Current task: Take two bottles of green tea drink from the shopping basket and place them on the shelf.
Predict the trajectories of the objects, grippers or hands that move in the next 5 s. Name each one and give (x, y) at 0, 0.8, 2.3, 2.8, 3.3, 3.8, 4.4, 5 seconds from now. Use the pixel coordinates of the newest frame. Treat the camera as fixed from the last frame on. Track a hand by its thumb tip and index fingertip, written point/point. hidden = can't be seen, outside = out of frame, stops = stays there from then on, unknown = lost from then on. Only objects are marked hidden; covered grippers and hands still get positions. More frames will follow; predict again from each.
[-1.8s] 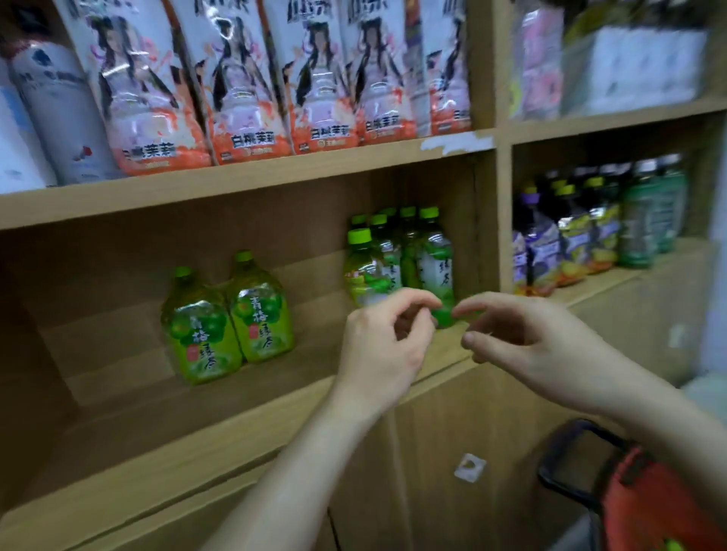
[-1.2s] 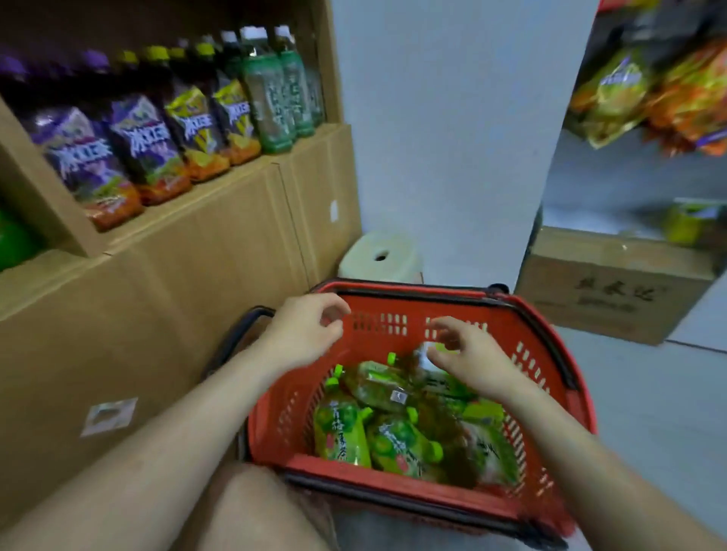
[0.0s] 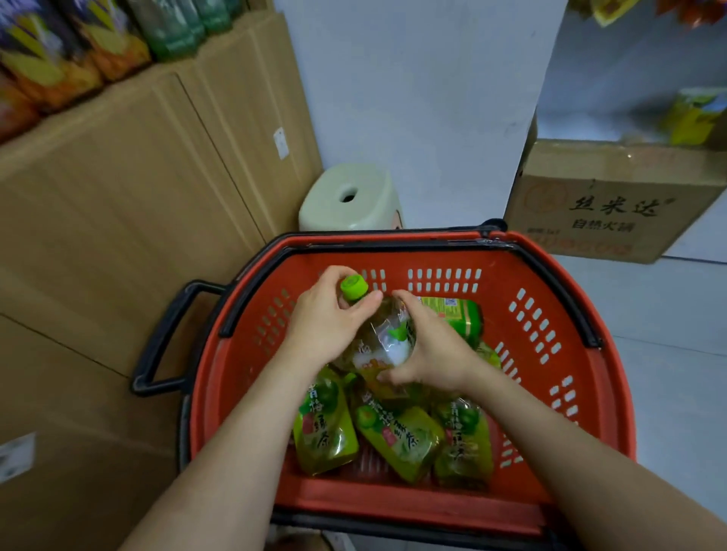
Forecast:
large green tea bottle with white-green label: (378, 341) (323, 337) hidden hidden hidden hidden hidden hidden
large green tea bottle with white-green label: (450, 319) (411, 324) hidden hidden hidden hidden hidden hidden
left hand: (385, 293)/(359, 271) (344, 330)/(297, 299) unknown
right hand: (377, 378)/(390, 288) (415, 347)/(425, 299) unknown

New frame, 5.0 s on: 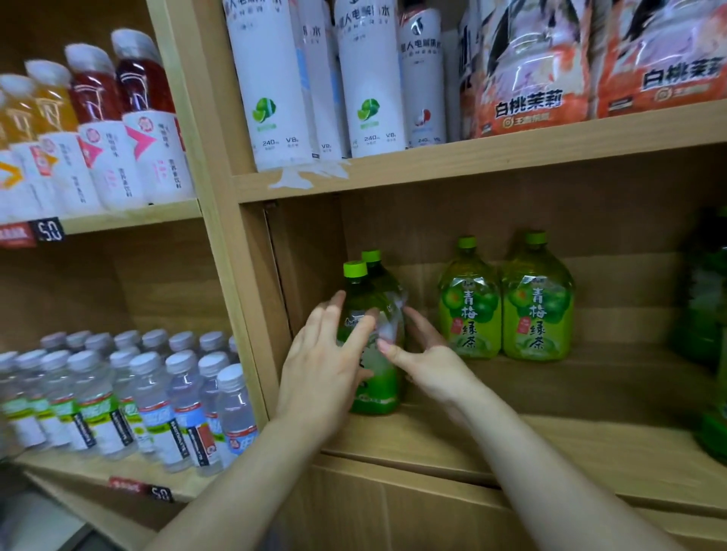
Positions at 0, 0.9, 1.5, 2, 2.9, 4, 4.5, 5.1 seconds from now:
large green tea bottle with white-green label: (367, 341) (365, 321) (381, 326) stops
slim green tea bottle: (716, 381) (716, 381) outside outside outside outside stops
left hand: (364, 386)/(365, 318) (361, 351)/(369, 294) (700, 430)/(676, 371) outside/(708, 365) outside outside unknown
right hand: (375, 339)/(396, 301) (421, 331)/(438, 285) outside outside outside unknown

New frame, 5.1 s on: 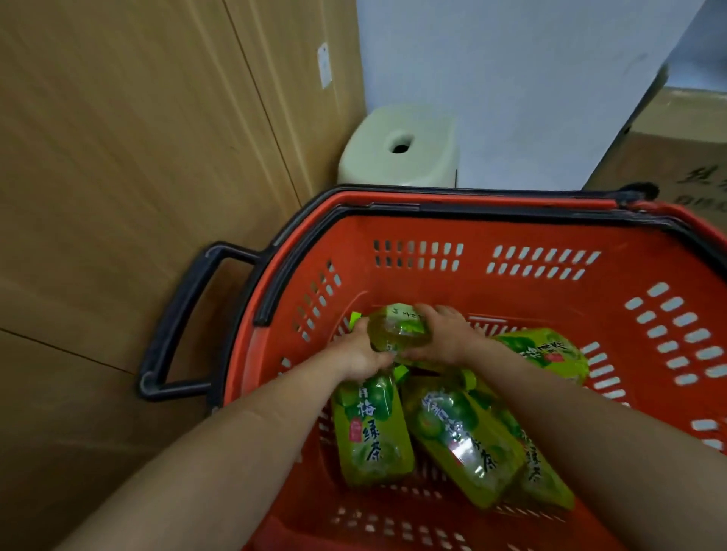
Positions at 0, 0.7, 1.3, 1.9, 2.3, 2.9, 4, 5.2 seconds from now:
green plum tea bottle: (370, 426) (382, 438) (363, 411) hidden hidden hidden hidden hidden
green grape tea bottle with pale label: (400, 329) (415, 343) (441, 343) hidden hidden hidden hidden hidden
green plum tea bottle: (460, 437) (460, 437) (460, 437) (460, 437) (460, 437) (460, 437) (460, 437) (483, 447)
green plum tea bottle: (536, 357) (536, 357) (536, 357) hidden hidden hidden (549, 391) (595, 378)
left hand: (394, 354)/(365, 314) (406, 434)/(408, 339) (384, 420)/(369, 315) unknown
right hand: (399, 355)/(417, 301) (421, 388)/(440, 310) (434, 370)/(465, 308) unknown

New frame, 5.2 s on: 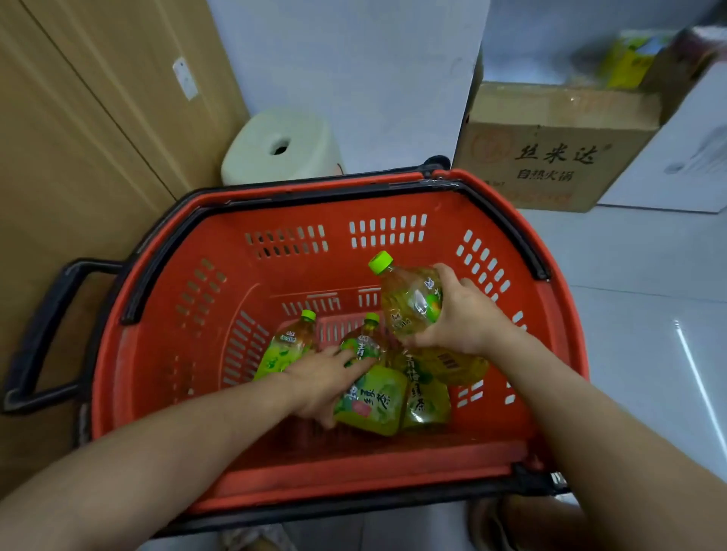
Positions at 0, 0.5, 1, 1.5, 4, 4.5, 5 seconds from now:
green plum tea bottle: (366, 396) outside hidden hidden hidden hidden hidden
green plum tea bottle: (426, 318) (325, 286) hidden hidden hidden hidden hidden
left hand: (329, 426)/(374, 354) outside unknown
right hand: (400, 344)/(430, 260) (256, 341)/(329, 183) unknown

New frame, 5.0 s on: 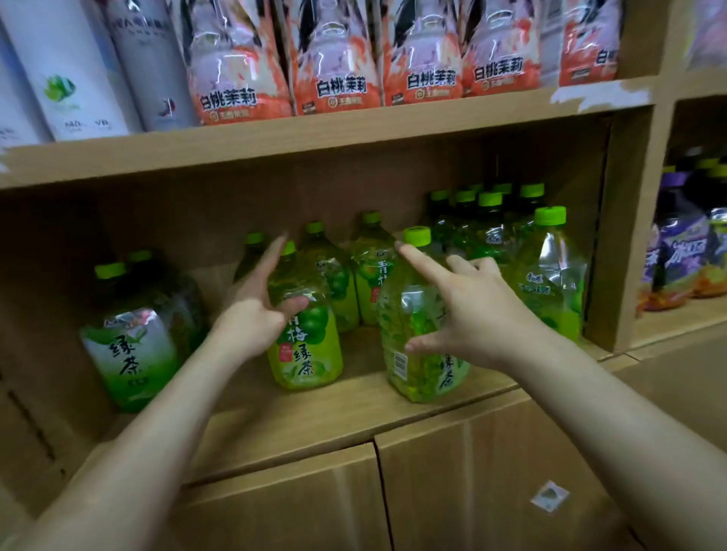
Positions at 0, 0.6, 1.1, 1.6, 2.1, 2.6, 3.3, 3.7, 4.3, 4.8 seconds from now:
green grape tea bottle with pale label: (423, 320) (316, 305) (325, 296) (339, 292) stops
green plum tea bottle: (300, 322) (266, 322) (270, 313) stops
green plum tea bottle: (548, 282) (548, 282) (548, 282) (548, 282) (545, 302) (484, 315) (404, 290) (399, 288) hidden hidden
left hand: (310, 298)/(290, 226) (290, 336)/(222, 275) (289, 328)/(232, 294) (273, 330)/(243, 273) (461, 352)/(460, 295) (503, 333)/(453, 258) (417, 305)/(405, 235) (405, 310)/(399, 236) outside outside
right hand: (399, 349)/(398, 235) (315, 328)/(350, 258) (338, 331)/(345, 304) (430, 295)/(458, 223) (511, 279)/(569, 236) (505, 291)/(506, 268) (402, 332)/(419, 285) (495, 344)/(488, 313) outside outside

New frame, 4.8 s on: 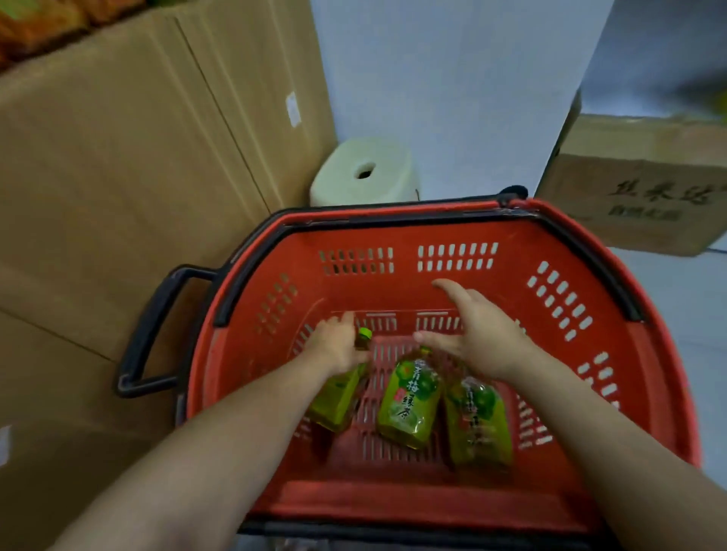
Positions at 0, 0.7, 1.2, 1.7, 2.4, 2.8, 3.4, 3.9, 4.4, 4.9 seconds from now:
green plum tea bottle: (340, 386) (436, 349) (487, 360) (484, 362) (474, 364) (431, 315) hidden hidden hidden hidden
green plum tea bottle: (410, 398) (414, 398) (417, 398) (415, 395) (389, 355) (267, 332) hidden hidden hidden hidden
left hand: (371, 353)/(347, 316) (446, 361)/(444, 285) (456, 405)/(425, 337) (437, 412)/(418, 345) (413, 372)/(393, 295) (325, 373)/(242, 198) unknown
right hand: (412, 335)/(431, 279) (438, 299)/(436, 289) (468, 312)/(475, 313) (462, 316)/(468, 313) (454, 362)/(479, 308) (394, 324)/(421, 234) unknown

